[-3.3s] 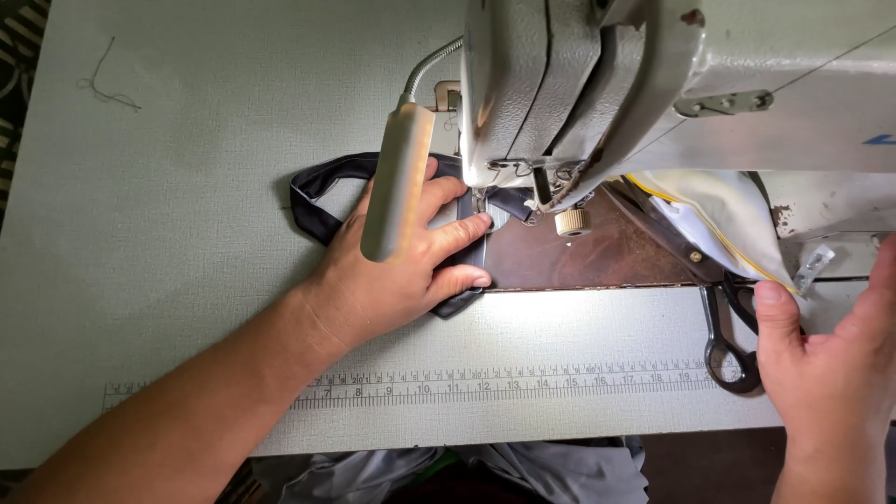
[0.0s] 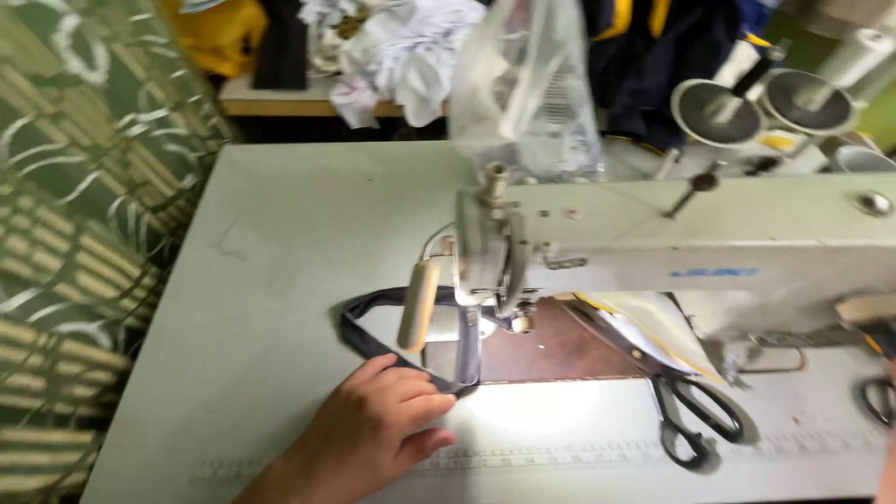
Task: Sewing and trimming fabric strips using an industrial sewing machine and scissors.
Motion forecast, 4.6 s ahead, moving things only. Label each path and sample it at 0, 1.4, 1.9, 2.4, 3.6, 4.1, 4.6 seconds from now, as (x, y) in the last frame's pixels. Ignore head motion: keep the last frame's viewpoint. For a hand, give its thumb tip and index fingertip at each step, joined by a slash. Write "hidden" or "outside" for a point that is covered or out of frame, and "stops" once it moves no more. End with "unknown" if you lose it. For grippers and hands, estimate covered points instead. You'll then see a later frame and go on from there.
black fabric band: (375, 344) (375, 344) (375, 344) (385, 393) (286, 405) (214, 357) (207, 344)
black-handled scissors: (652, 371) (652, 371) (652, 371) (652, 371) (621, 420) (444, 430) (376, 439)
left hand: (452, 433)/(441, 410) (435, 335)/(436, 341) (487, 446)/(489, 376) (398, 310)/(405, 307) (311, 378)/(311, 321) (303, 403)/(307, 400) (267, 413)/(274, 418)

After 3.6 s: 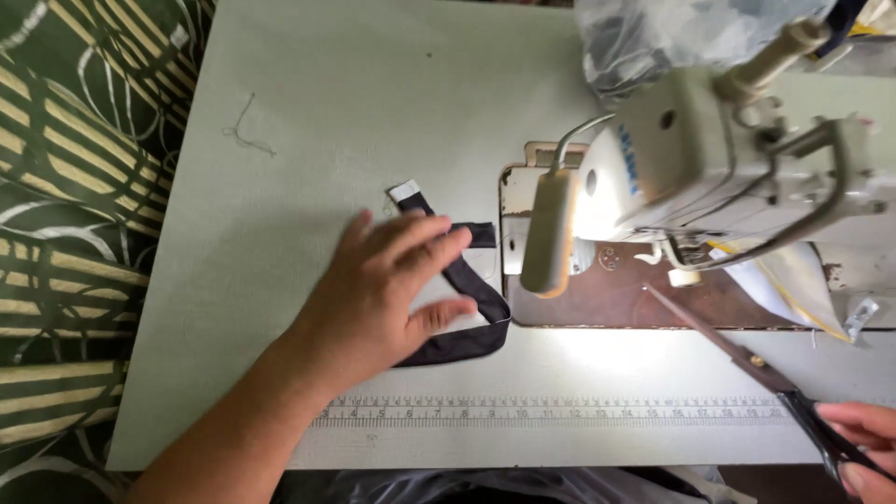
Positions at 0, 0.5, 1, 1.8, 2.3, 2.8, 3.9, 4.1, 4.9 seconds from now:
black fabric band: (455, 343) (344, 268) (334, 252) (311, 257) (315, 255) (320, 261) (345, 269) (345, 267) (351, 263)
black-handled scissors: (767, 372) (557, 354) (477, 344) (378, 309) (404, 310) (466, 335) (502, 339) (495, 334) (504, 341)
left hand: (470, 308)/(465, 236) (440, 327)/(444, 324) (402, 335)/(407, 339) (398, 339)/(412, 341) (398, 340)/(412, 335) (421, 336)/(426, 315) (406, 349)/(411, 357) (401, 347)/(409, 356) (396, 339)/(409, 353)
right hand: (848, 475)/(828, 411) (645, 421)/(614, 387) (575, 436)/(557, 417) (516, 357)/(504, 352) (526, 370)/(508, 357) (550, 406)/(536, 382) (611, 410)/(580, 392) (609, 404)/(575, 390) (600, 420)/(574, 399)

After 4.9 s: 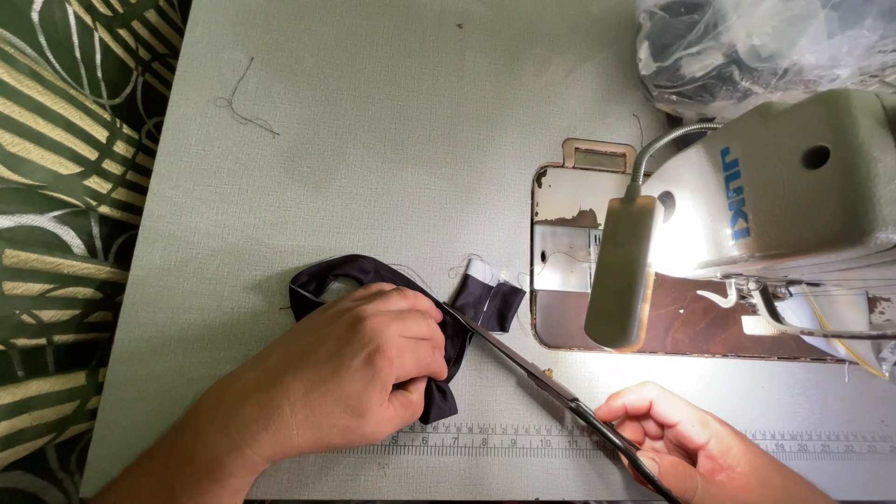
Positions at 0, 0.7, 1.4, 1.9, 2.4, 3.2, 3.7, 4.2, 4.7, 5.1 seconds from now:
black fabric band: (367, 270) (364, 270) (364, 270) (371, 271) (418, 375) stops
black-handled scissors: (560, 392) (559, 391) (555, 386) (562, 378) (605, 399) (632, 418) (610, 406) (618, 411) (740, 379) (805, 406)
black fabric scrap with white end: (476, 288) (476, 288) (476, 288) (476, 288) (476, 288) (476, 288) (476, 288) (476, 288) (432, 273) hidden
small black fabric scrap: (504, 307) (504, 307) (504, 307) (504, 307) (504, 307) (504, 307) (504, 307) (504, 307) (426, 270) hidden
left hand: (422, 369)/(436, 383) (418, 370)/(429, 388) (418, 373)/(432, 387) (416, 388)/(432, 393) (433, 305)/(432, 296) (435, 281)/(429, 302) (462, 266)/(444, 286) (443, 252)/(445, 271) (419, 292)/(410, 316) outside
right hand: (627, 447)/(597, 420) (632, 447)/(594, 416) (627, 430)/(589, 409) (621, 415)/(587, 398) (669, 457)/(630, 423) (681, 455)/(633, 425) (643, 441)/(599, 411) (659, 464)/(619, 424) (778, 439)/(784, 406) (663, 412)/(652, 392)

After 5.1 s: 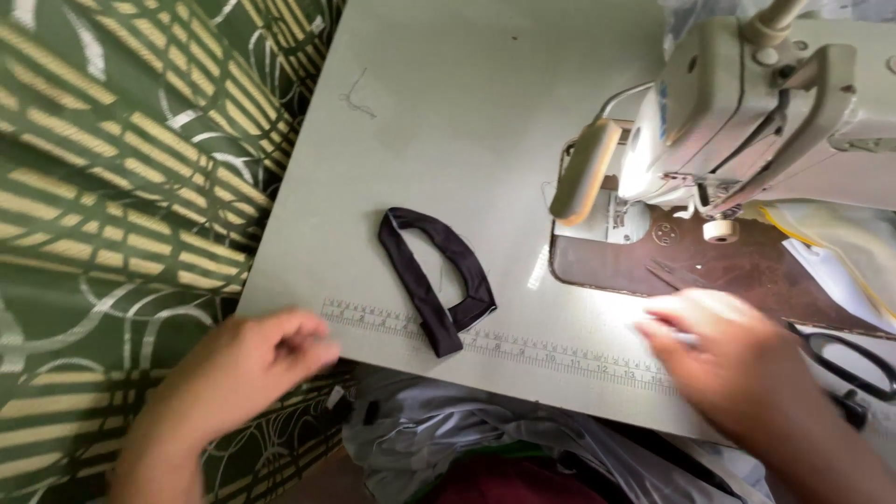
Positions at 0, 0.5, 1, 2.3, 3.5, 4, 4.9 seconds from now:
black fabric band: (434, 277) (441, 268) (433, 132) (550, 260) (591, 291) (550, 309) (609, 373)
left hand: (332, 355)/(328, 347) (414, 200)/(411, 192) (396, 75)/(395, 89) (482, 197)/(499, 174) (472, 198)/(507, 218) (466, 163)/(499, 165) (484, 276)/(472, 275)
right hand: (647, 333)/(645, 322) (491, 301)/(509, 262) (429, 256)/(446, 178) (660, 303)/(626, 322) (761, 402)/(702, 399) (653, 447)/(620, 446) (758, 489)/(711, 482)

